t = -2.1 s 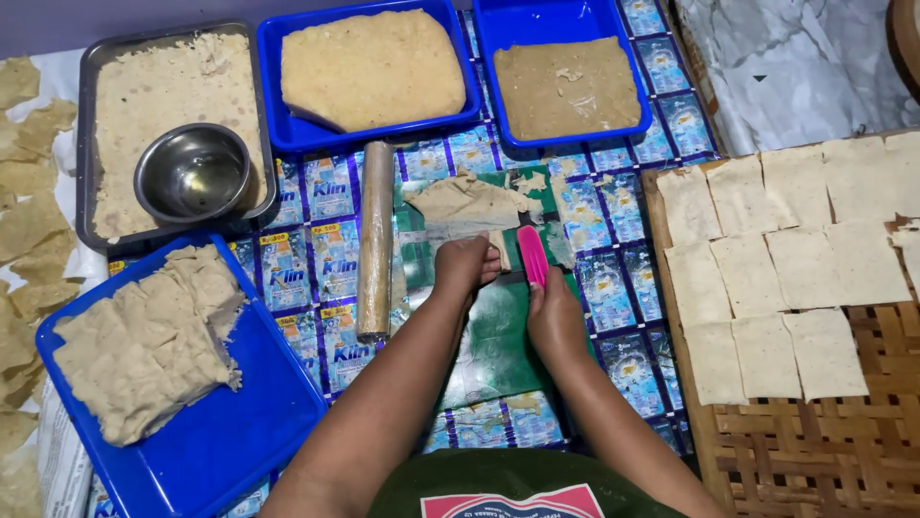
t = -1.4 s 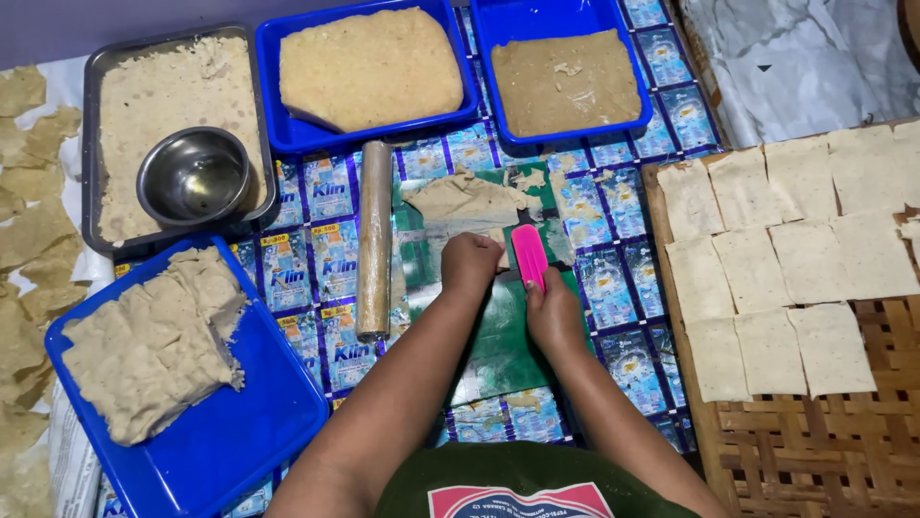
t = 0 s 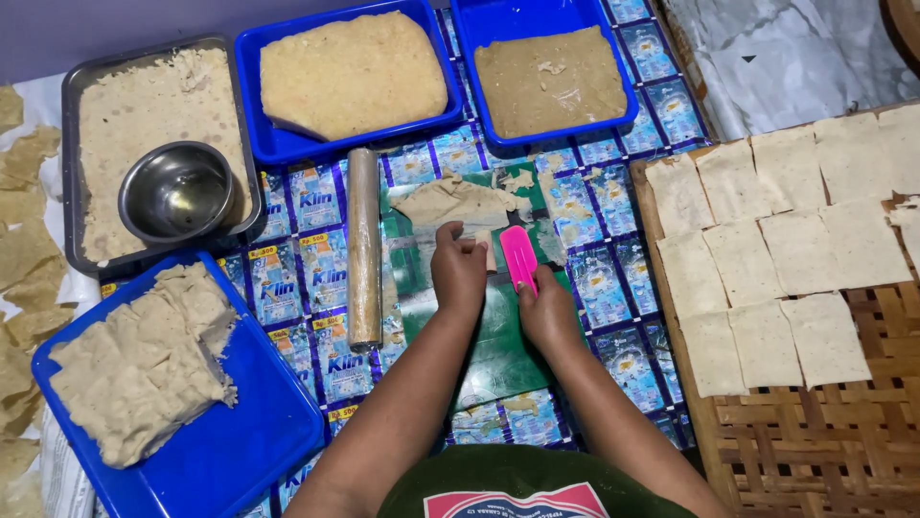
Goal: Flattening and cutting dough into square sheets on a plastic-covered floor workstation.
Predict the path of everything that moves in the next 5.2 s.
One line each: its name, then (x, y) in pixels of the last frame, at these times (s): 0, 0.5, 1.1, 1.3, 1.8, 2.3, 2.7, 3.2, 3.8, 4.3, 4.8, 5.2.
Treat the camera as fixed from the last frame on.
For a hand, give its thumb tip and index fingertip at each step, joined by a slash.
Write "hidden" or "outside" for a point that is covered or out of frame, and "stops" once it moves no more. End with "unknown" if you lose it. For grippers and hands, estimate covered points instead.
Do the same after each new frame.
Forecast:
pink plastic spatula: (523, 270) (521, 260) (534, 243) (534, 243) (534, 243) (534, 243) (534, 243) (534, 243) (534, 243) (533, 242) (547, 236) (551, 173)
rectangular dough sheet: (484, 250) (422, 257) (467, 272) (525, 287) (669, 335) (824, 321) (877, 285) (870, 301) (882, 307) stops
left hand: (481, 245)/(458, 228) (396, 253)/(376, 231) (437, 273)/(419, 233) (487, 291)/(466, 267) (617, 287)/(673, 333) (880, 284)/(862, 291) outside outside (703, 271)/(704, 252) (409, 309)/(385, 279) (396, 322)/(365, 293) (391, 316)/(358, 285)
right hand: (522, 287)/(528, 284) (516, 292)/(533, 269) (542, 251)/(489, 262) (611, 265)/(562, 274) (819, 342)/(755, 335) outside outside outside outside (560, 294)/(563, 272) (562, 264)/(559, 242) (561, 180)/(569, 181)

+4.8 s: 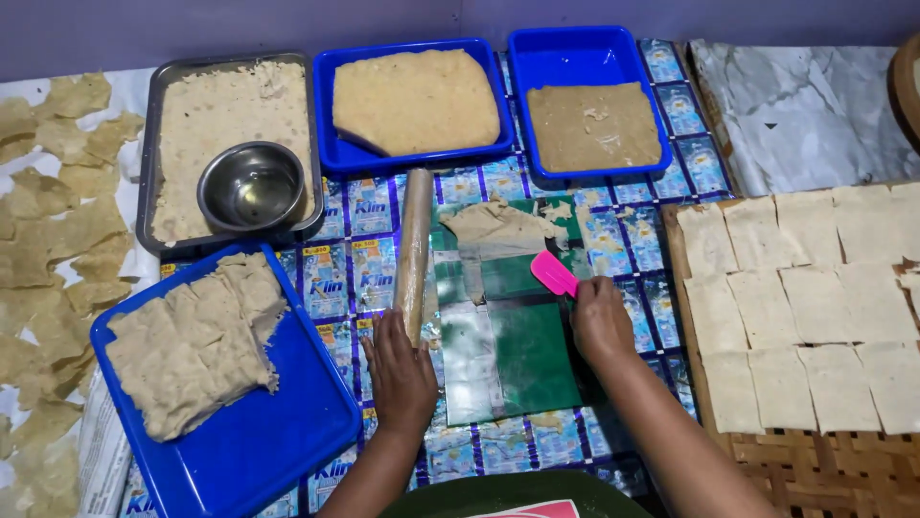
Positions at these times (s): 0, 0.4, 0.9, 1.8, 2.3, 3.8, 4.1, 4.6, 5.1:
pink plastic spatula: (568, 283) (578, 227) (512, 206) (502, 252) (505, 272) (479, 389) stops
plastic-wrapped rolling pin: (413, 258) (413, 258) (413, 258) (413, 258) (424, 259) (506, 268) (506, 277) (501, 288) (496, 288)
irregular piece of dough: (499, 223) (499, 223) (485, 226) (513, 249) (525, 251) (542, 206) stops
left hand: (423, 346)/(398, 315) (419, 339)/(393, 307) (419, 337)/(392, 306) (421, 336)/(395, 319) (443, 311)/(425, 286) (480, 205)/(469, 222) (483, 224)/(463, 234) (468, 218)/(454, 195) (486, 242)/(464, 221)
right hand: (582, 311)/(581, 290) (589, 233)/(595, 235) (527, 205)/(534, 209) (513, 263)/(527, 257) (528, 298)/(505, 269) (553, 220)/(561, 231) (548, 233)/(564, 236) (538, 223)/(525, 192) (536, 292)/(531, 250)

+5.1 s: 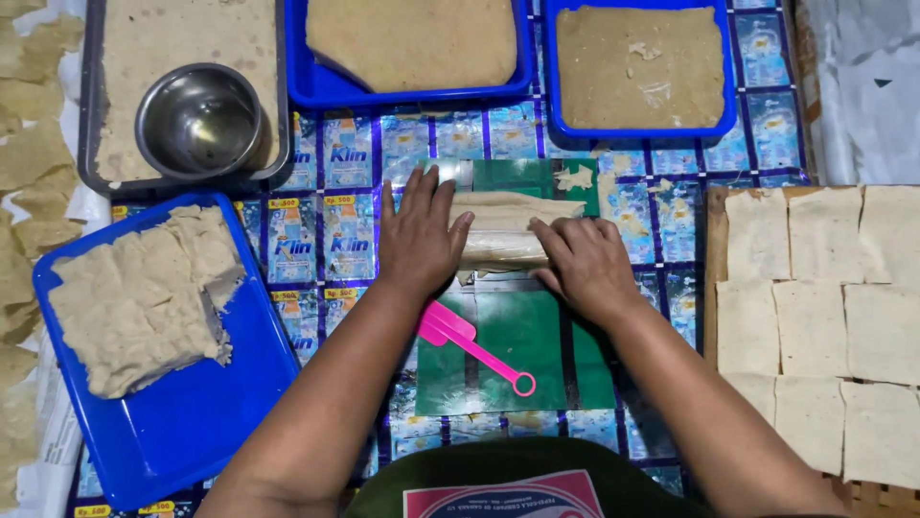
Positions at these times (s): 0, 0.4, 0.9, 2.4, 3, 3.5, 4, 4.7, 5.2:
pink plastic spatula: (469, 342) (469, 342) (469, 342) (469, 342) (469, 342) (469, 342) (469, 342) (441, 340) (452, 333)
plastic-wrapped rolling pin: (499, 249) (492, 263) (524, 239) (490, 304) (494, 330) (501, 239) (499, 204) (494, 257) (372, 260)
left hand: (473, 216)/(452, 184) (488, 215)/(498, 177) (534, 163)/(509, 118) (450, 285)/(440, 243) (446, 350)/(446, 311) (456, 206)/(442, 170) (451, 127)/(421, 84) (454, 283)/(445, 245) (375, 328)/(347, 298)
right hand: (535, 273)/(531, 224) (509, 293)/(551, 249) (555, 289)/(574, 247) (520, 290)/(528, 240) (543, 351)/(542, 311) (537, 207)/(550, 155) (534, 127)/(561, 73) (433, 378)/(444, 349) (457, 381)/(452, 362)

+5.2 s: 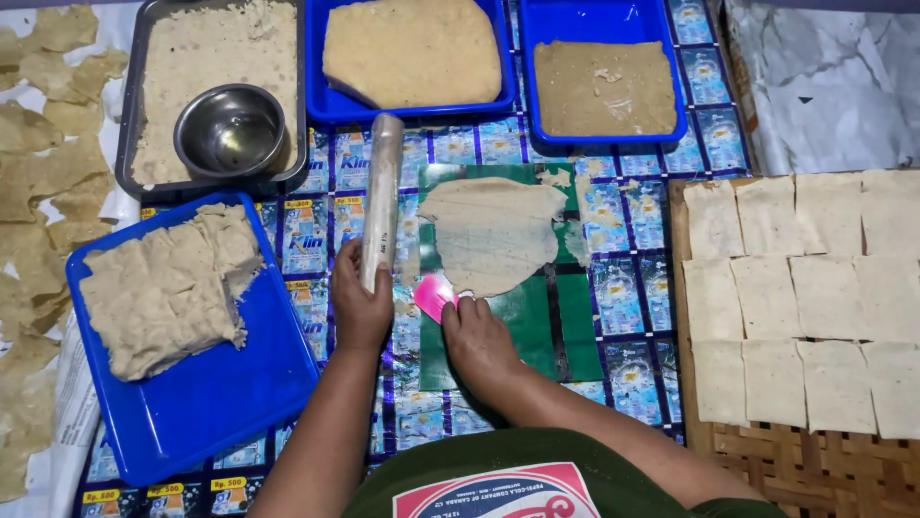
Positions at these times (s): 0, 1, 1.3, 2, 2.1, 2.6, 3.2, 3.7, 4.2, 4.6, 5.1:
pink plastic spatula: (443, 307) (597, 301) (577, 291) (564, 290) (563, 286) (556, 258) (614, 219) (598, 251) (564, 251) (510, 252) (548, 309)
plastic-wrapped rolling pin: (381, 209) (389, 208) (388, 206) (390, 204) (390, 204) (390, 202) (392, 198) stops
right hand: (454, 325)/(449, 308) (587, 315)/(598, 319) (566, 300)/(570, 307) (552, 305)/(568, 300) (549, 301)/(565, 296) (542, 266)/(559, 259) (613, 232)/(612, 219) (610, 258)/(610, 253) (567, 248)/(567, 249) (507, 250)/(507, 251) (524, 327)/(541, 330)

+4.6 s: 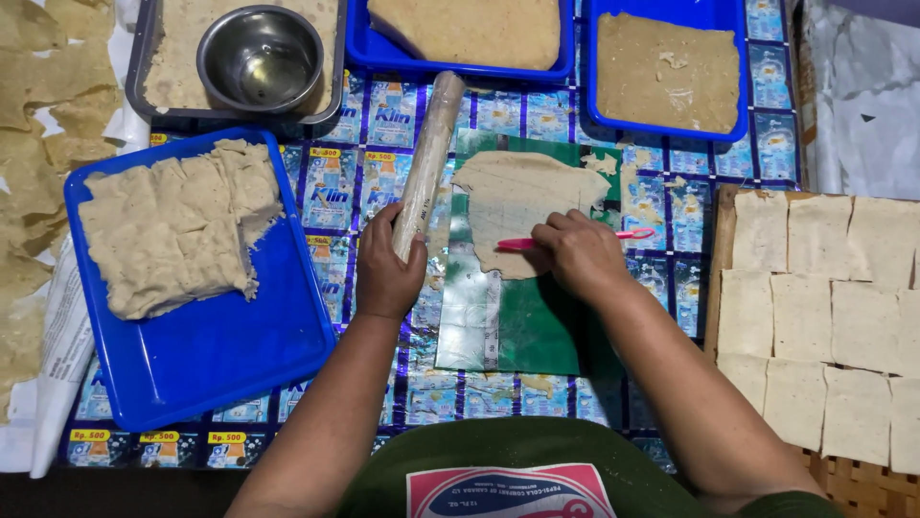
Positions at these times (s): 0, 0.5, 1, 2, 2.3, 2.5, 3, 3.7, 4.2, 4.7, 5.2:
pink plastic spatula: (530, 243) (556, 310) (523, 298) (523, 196) (604, 210) (646, 227) (637, 212) (572, 200) (593, 202) (614, 236) (634, 203)
plastic-wrapped rolling pin: (427, 170) (433, 173) (448, 183) (437, 183) stops
left hand: (419, 239)/(403, 207) (422, 243)/(403, 210) (438, 269)/(429, 234) (468, 381)/(478, 334) (470, 381)/(478, 334) (471, 379)/(479, 332) (469, 376)/(479, 333) (467, 372)/(476, 328) stops
right hand: (542, 245)/(541, 246) (549, 327)/(564, 331) (519, 311)/(532, 312) (520, 206)/(534, 209) (614, 237)/(604, 217) (655, 234)/(659, 230) (646, 217)/(649, 211) (585, 202)/(584, 201) (605, 220)/(598, 197) (613, 252)/(614, 238) (634, 193)/(651, 204)

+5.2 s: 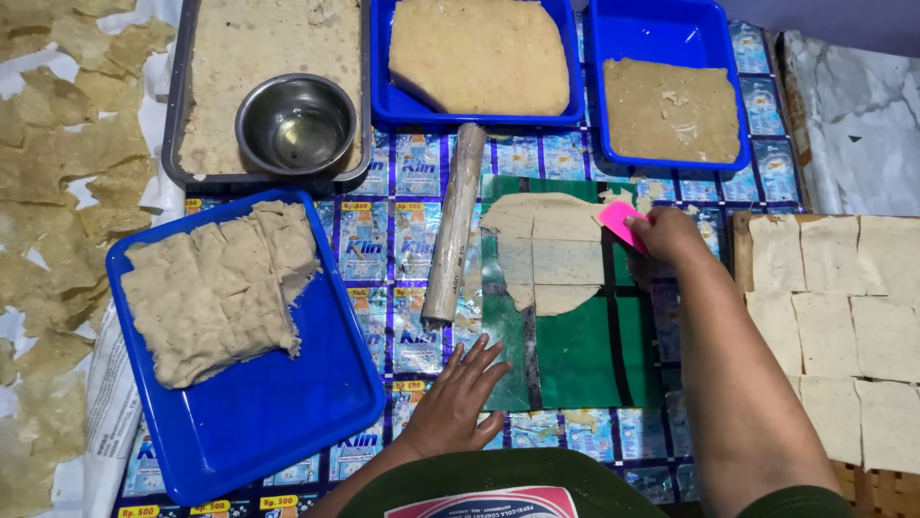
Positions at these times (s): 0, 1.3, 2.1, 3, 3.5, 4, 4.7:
pink plastic spatula: (632, 230) (565, 319) (524, 302) (616, 290) (604, 291) (585, 288) (578, 296)
rectangular dough sheet: (568, 262) (568, 262) (568, 262) (568, 262) (557, 265) (553, 266) (521, 261)
small curled dough scrap: (562, 298) (548, 307) (516, 299) (522, 310) (522, 310) hidden hidden
left hand: (498, 411)/(507, 366) (498, 423)/(508, 375) (475, 417)/(503, 375) (469, 409)/(501, 374) (487, 387)/(521, 348) (533, 252)/(538, 249) (517, 248)/(519, 240)
right hand: (632, 221)/(648, 230) (564, 330)/(581, 327) (520, 341)/(531, 320) (613, 303)/(620, 307) (588, 306)/(592, 311) (584, 307)/(586, 302) (584, 329)/(586, 310)

